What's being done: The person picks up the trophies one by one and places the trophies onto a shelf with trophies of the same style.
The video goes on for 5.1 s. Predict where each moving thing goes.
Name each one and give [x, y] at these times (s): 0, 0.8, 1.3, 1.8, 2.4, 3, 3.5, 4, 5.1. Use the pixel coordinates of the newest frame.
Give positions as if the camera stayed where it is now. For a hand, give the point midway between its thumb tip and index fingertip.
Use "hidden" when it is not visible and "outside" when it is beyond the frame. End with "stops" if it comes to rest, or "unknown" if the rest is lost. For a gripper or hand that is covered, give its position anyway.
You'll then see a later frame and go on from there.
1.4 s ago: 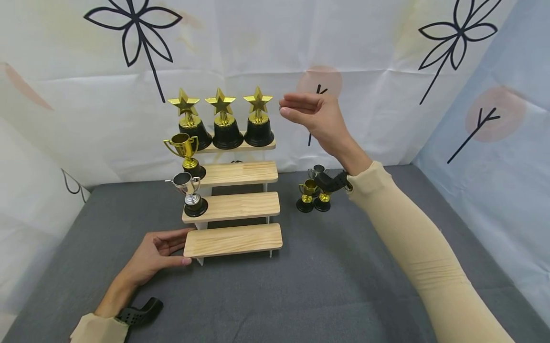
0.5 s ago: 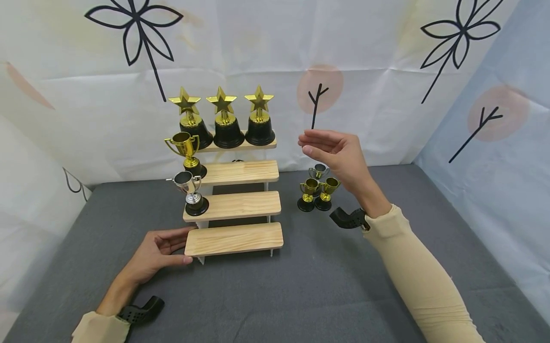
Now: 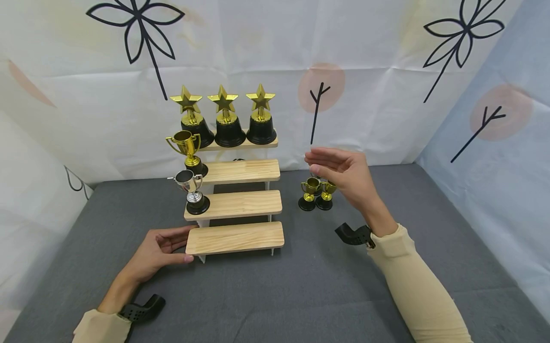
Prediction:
right hand: [311, 161] [324, 172] [333, 169] [340, 167] [339, 173] [334, 180] [329, 184] [326, 185] [334, 179]

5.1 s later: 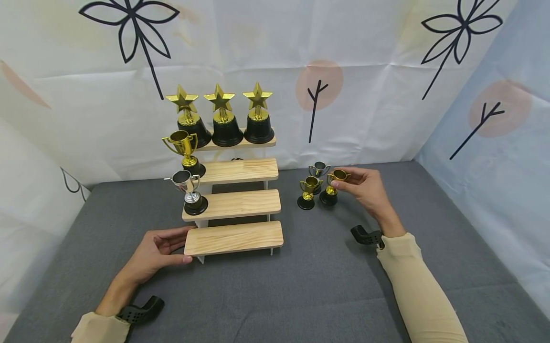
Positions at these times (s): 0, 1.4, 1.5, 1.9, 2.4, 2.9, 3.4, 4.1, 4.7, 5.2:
small gold cup trophy: [333, 188] [336, 180] [337, 179] [338, 178] [333, 180] [327, 183] [319, 186] [315, 181] [304, 171] [292, 164]
right hand: [333, 178] [336, 170] [337, 169] [339, 168] [335, 170] [327, 173] [319, 178] [315, 173] [304, 163] [291, 155]

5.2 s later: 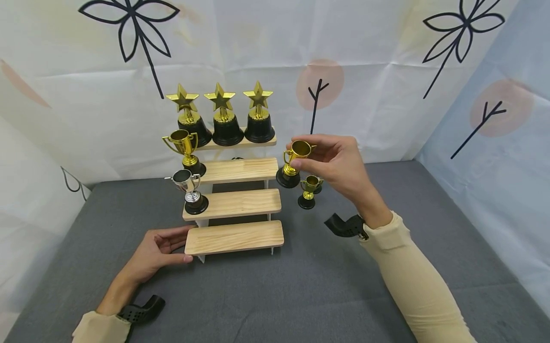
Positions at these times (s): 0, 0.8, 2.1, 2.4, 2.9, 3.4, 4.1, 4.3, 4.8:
small gold cup trophy: [293, 164] [273, 158] [244, 153] [243, 153] [243, 152] [239, 152] [231, 153] stops
right hand: [291, 154] [269, 147] [237, 139] [234, 138] [234, 137] [231, 136] [221, 138] stops

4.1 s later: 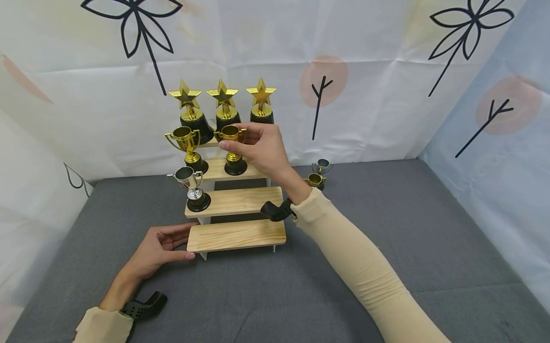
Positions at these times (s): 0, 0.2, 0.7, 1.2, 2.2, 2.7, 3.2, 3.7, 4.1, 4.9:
right hand: [223, 136] [222, 135] [221, 136] [221, 136] [229, 145] [241, 151] [261, 161] [282, 170] [293, 173] [315, 166]

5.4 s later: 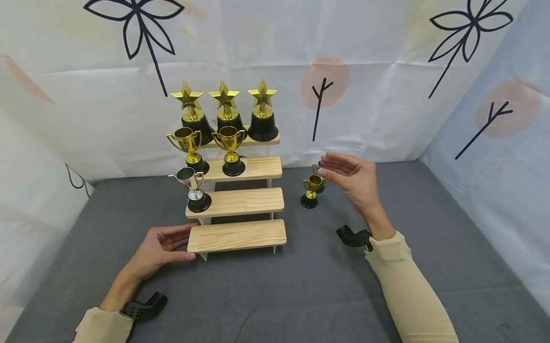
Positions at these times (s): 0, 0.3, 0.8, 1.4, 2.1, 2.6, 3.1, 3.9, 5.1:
right hand: [322, 164] [320, 168] [315, 174] [311, 179] [308, 183] [310, 184] [311, 184] [312, 181] [313, 174]

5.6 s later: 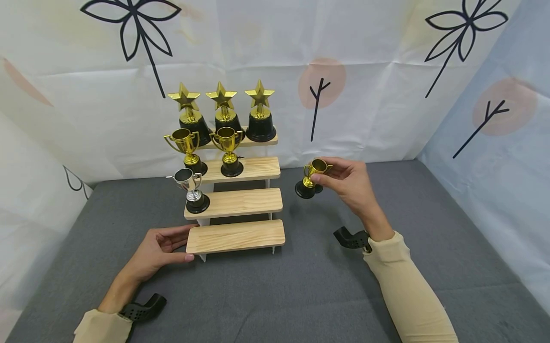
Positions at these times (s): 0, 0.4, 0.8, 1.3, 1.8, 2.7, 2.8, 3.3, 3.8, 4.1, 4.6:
small gold cup trophy: [311, 178] [312, 176] [312, 175] [314, 172] [311, 172] [291, 155] [288, 153] [276, 150] [271, 150] stops
right hand: [313, 170] [314, 168] [315, 166] [316, 165] [314, 164] [291, 145] [288, 144] [274, 139] [268, 138] stops

